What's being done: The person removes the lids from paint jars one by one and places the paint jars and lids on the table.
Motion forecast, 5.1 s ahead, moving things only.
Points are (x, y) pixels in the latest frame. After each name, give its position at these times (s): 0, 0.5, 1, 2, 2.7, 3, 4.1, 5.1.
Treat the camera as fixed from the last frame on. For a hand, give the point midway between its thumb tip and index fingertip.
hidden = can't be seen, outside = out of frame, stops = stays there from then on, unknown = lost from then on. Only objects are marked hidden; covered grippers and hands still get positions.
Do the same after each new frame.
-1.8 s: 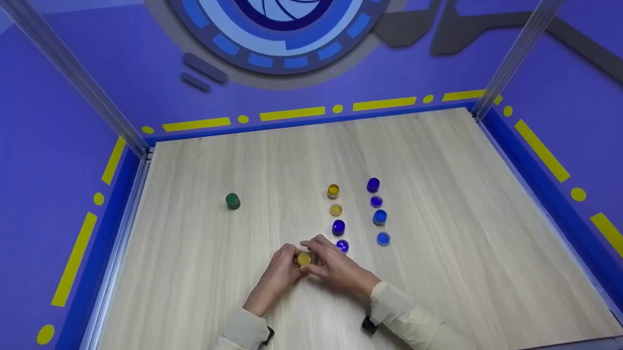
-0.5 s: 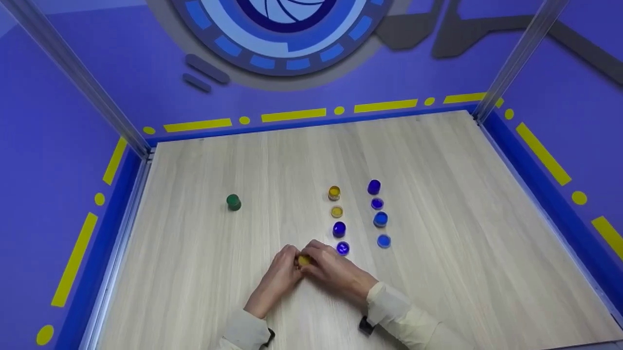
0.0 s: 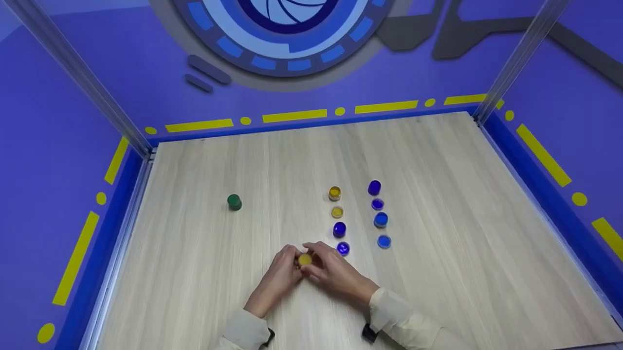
yellow paint jar: (304, 262) (303, 262) (303, 263) (304, 263) (303, 263) (303, 264) (304, 263) (300, 242)
yellow jar lid: (305, 260) (305, 260) (304, 260) (305, 261) (304, 261) (304, 260) (317, 260) (323, 266)
left hand: (307, 267) (308, 267) (304, 268) (308, 268) (308, 269) (309, 268) (310, 268) (306, 247)
right hand: (305, 260) (305, 265) (306, 266) (306, 266) (307, 266) (307, 266) (318, 265) (325, 272)

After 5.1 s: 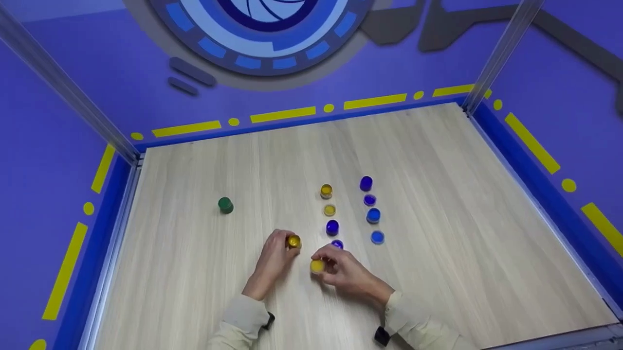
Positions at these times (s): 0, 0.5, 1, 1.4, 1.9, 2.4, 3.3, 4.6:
yellow paint jar: (293, 242) (288, 222) (285, 209) (284, 200) stops
yellow jar lid: (317, 265) (315, 270) (313, 268) (311, 265) (309, 259) (306, 246) (306, 249) (314, 248)
left hand: (300, 247) (295, 226) (292, 213) (290, 205) stops
right hand: (319, 272) (316, 276) (314, 274) (311, 272) (309, 263) (309, 251) stops

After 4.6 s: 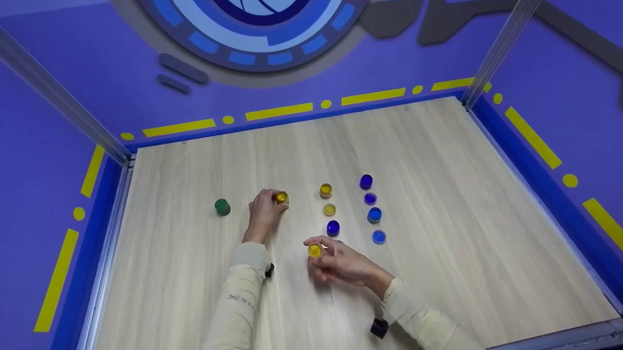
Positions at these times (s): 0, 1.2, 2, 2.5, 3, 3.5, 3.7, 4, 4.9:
yellow jar lid: (315, 251) (292, 223) (289, 217) stops
left hand: (288, 203) (287, 203) (287, 203) (288, 203) (287, 203) (287, 203) (285, 203) (265, 196) (230, 202)
right hand: (313, 256) (292, 231) (291, 225) stops

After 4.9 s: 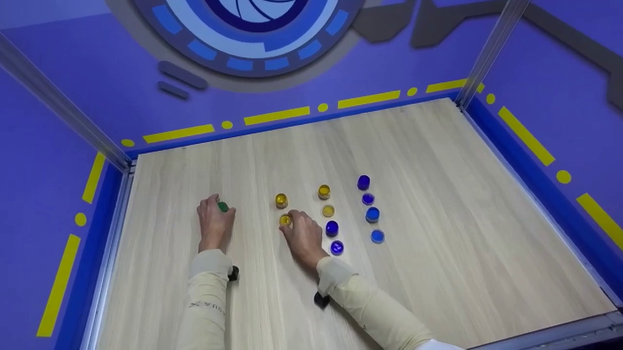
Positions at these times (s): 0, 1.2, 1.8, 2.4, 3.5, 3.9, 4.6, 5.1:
green paint jar: (223, 209) (239, 231) (261, 255) (275, 270) (285, 270) stops
green jar lid: (222, 206) (239, 227) (261, 251) (276, 266) (287, 267) stops
left hand: (230, 205) (250, 230) (272, 256) (283, 270) (292, 271) stops
right hand: (289, 224) (291, 225) (293, 251) (294, 273) stops

